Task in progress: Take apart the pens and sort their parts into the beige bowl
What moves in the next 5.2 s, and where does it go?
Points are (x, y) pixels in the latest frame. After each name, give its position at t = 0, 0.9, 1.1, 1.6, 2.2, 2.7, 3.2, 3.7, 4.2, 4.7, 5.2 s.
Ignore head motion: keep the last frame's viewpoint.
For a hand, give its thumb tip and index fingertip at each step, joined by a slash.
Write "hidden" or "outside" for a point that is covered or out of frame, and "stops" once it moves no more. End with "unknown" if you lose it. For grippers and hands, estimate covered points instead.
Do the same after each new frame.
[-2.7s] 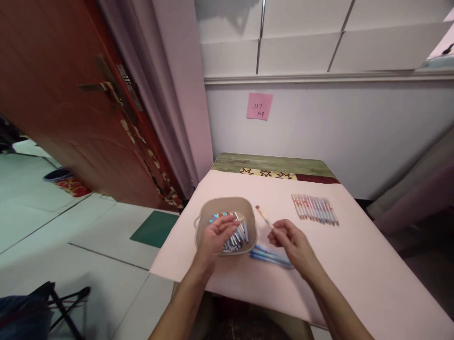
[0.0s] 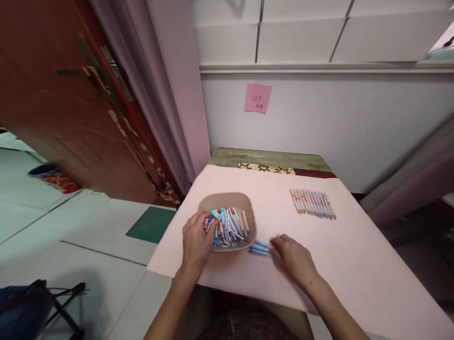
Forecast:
blue pen: (271, 247) (281, 225) (251, 220) (235, 224) (229, 221) (228, 219) (227, 218) (238, 219) (251, 215) hidden hidden
light blue pen: (266, 249) (266, 249) (266, 249) hidden hidden hidden hidden hidden hidden (269, 245) (284, 219)
left hand: (215, 220)/(214, 215) (225, 221)/(224, 217) (244, 222)/(244, 213) (232, 216)/(230, 214) (230, 218)/(230, 215) (230, 217)/(228, 212) (229, 216)/(225, 213) (221, 216)/(217, 212) (218, 222)/(219, 219) (197, 222)/(198, 215) (209, 220)/(207, 213)
right hand: (275, 248)/(272, 246) (285, 232)/(285, 233) (261, 224)/(260, 228) (236, 234)/(241, 236) (238, 226)/(236, 240) (242, 222)/(236, 239) (242, 227)/(240, 233) (249, 226)/(252, 228) (253, 218)/(252, 213) (276, 248)/(272, 245) (285, 230)/(286, 233)

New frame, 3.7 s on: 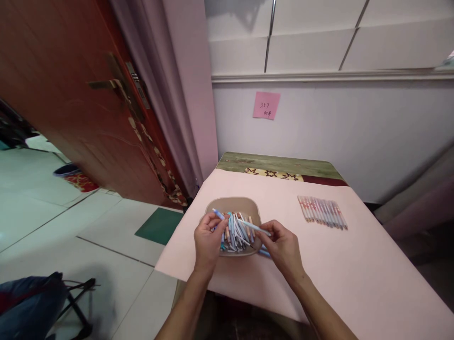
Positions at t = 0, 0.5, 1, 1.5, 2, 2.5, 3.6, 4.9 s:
blue pen: (245, 224) (259, 221) hidden hidden hidden hidden hidden hidden
light blue pen: hidden hidden (275, 252) (292, 226) (244, 232) (240, 225) (258, 213) hidden
periwinkle blue pen: (266, 254) (266, 254) (266, 254) (266, 254) (266, 254) (266, 254) (266, 254) (251, 241)
left hand: (229, 220)/(225, 216) (225, 226)/(226, 222) (205, 224)/(206, 217) (217, 223)/(215, 216) (246, 228)/(243, 223) (239, 220)/(236, 216) (223, 223)/(222, 213) (246, 229)/(244, 225)
right hand: (256, 232)/(259, 234) (261, 223)/(259, 219) (283, 256)/(279, 252) (293, 237)/(294, 240) (250, 240)/(246, 248) (246, 236)/(251, 236) (261, 218)/(259, 211) (255, 242)/(247, 257)

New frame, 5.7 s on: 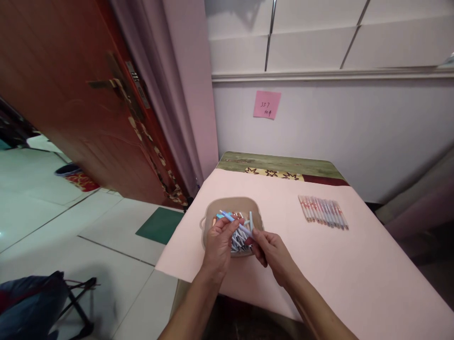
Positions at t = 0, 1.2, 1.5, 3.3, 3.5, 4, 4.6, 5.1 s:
periwinkle blue pen: (238, 226) (262, 218) hidden hidden hidden hidden hidden hidden
bunch of pink patterned pens: (323, 212) (323, 212) (323, 212) (310, 198) (303, 201) (282, 229) (286, 240) (288, 245)
left hand: (239, 221)/(236, 217) (228, 224)/(225, 213) (213, 221)/(204, 209) (216, 195)/(204, 181) (243, 207)/(244, 192) (276, 256)/(276, 222) (278, 255)/(274, 229) (277, 222)/(279, 220)
right hand: (252, 230)/(249, 243) (260, 221)/(259, 214) (264, 220)/(265, 210) (297, 203)/(312, 193) (297, 208)/(301, 198) (280, 247)/(278, 221) (294, 248)/(290, 230) (301, 227)/(295, 227)

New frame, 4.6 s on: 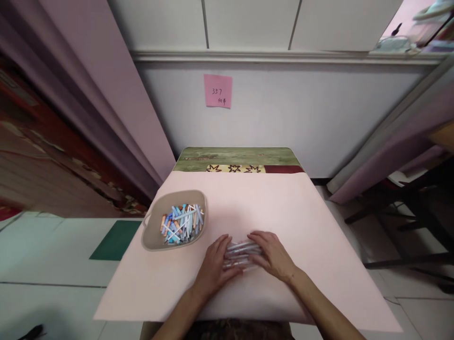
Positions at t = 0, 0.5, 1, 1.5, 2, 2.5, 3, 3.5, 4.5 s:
bunch of pink patterned pens: (240, 255) (240, 264) stops
pale lavender pen: hidden (243, 235) (237, 221) (237, 214) (237, 215) (238, 218) (239, 221) (251, 221) hidden
left hand: (236, 268)/(232, 241) (232, 237)/(235, 233) (234, 211)/(234, 208) (233, 203)/(232, 204) (233, 204)/(232, 204) (232, 208)/(231, 209) (230, 209)/(228, 211) (231, 215)/(232, 214) (233, 216)/(231, 212)
right hand: (251, 258)/(248, 238) (256, 236)/(251, 236) (245, 221)/(238, 233) (247, 216)/(243, 228) (244, 223)/(246, 223) (246, 226)/(250, 227) (246, 226)/(248, 228) (260, 222)/(262, 223) (255, 220)/(254, 221)

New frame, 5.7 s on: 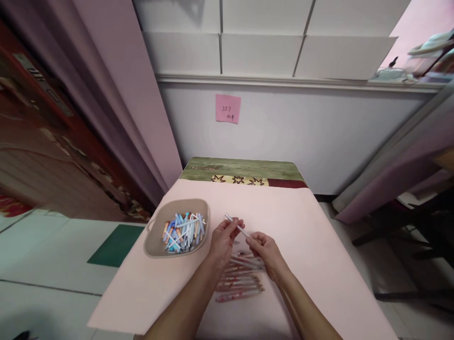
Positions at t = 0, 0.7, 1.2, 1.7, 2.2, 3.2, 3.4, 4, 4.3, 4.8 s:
pale lilac pen: (240, 230) (240, 229) (240, 230) (253, 232) (263, 234) hidden hidden hidden hidden hidden
pale pink pen: hidden hidden hidden hidden hidden hidden hidden (251, 231) (239, 237) (238, 231)
left hand: (238, 220)/(236, 220) (238, 221)/(236, 220) (235, 220)/(233, 220) (231, 232)/(233, 232) (218, 258)/(226, 244) (226, 233)/(231, 233) (225, 241)/(230, 242) (232, 234)/(235, 232) (238, 230)/(240, 229) (237, 226)/(235, 225)
right hand: (249, 237)/(250, 242) (248, 238)/(249, 242) (251, 239)/(251, 244) (257, 234)/(257, 232) (267, 236)/(267, 235) (255, 223)/(252, 224) (256, 240)/(253, 240) (256, 244)/(253, 246) (246, 242)/(238, 255) (247, 238)/(241, 250)

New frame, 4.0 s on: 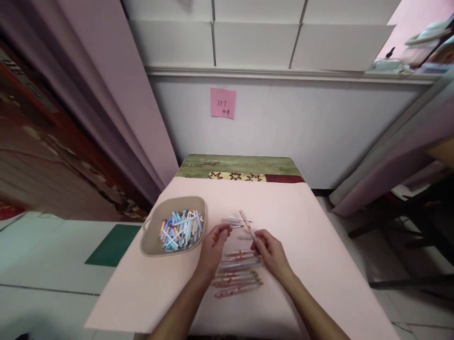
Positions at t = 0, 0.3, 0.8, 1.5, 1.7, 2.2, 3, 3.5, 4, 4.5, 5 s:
pale pink pen: (249, 228) (237, 234) (235, 228) (236, 227) (238, 229) (237, 228) (251, 231) hidden hidden hidden hidden
pale pink pen: hidden hidden hidden hidden hidden hidden hidden (246, 252) (245, 233) (235, 238) (235, 235)
left hand: (230, 231)/(233, 228) (236, 227)/(238, 225) (234, 222)/(233, 222) (234, 222)/(233, 221) (234, 223)/(234, 221) (234, 223)/(233, 220) (228, 236)/(231, 237) (222, 239)/(226, 234) (232, 239)/(231, 231) (235, 230)/(234, 230) (235, 227)/(234, 225)
right hand: (254, 240)/(251, 242) (243, 238)/(236, 252) (244, 235)/(239, 246) (245, 238)/(244, 240) (247, 239)/(247, 238) (249, 236)/(247, 241) (257, 233)/(258, 230) (251, 242)/(248, 241) (249, 242)/(249, 245) (239, 248)/(238, 251) (245, 239)/(240, 247)

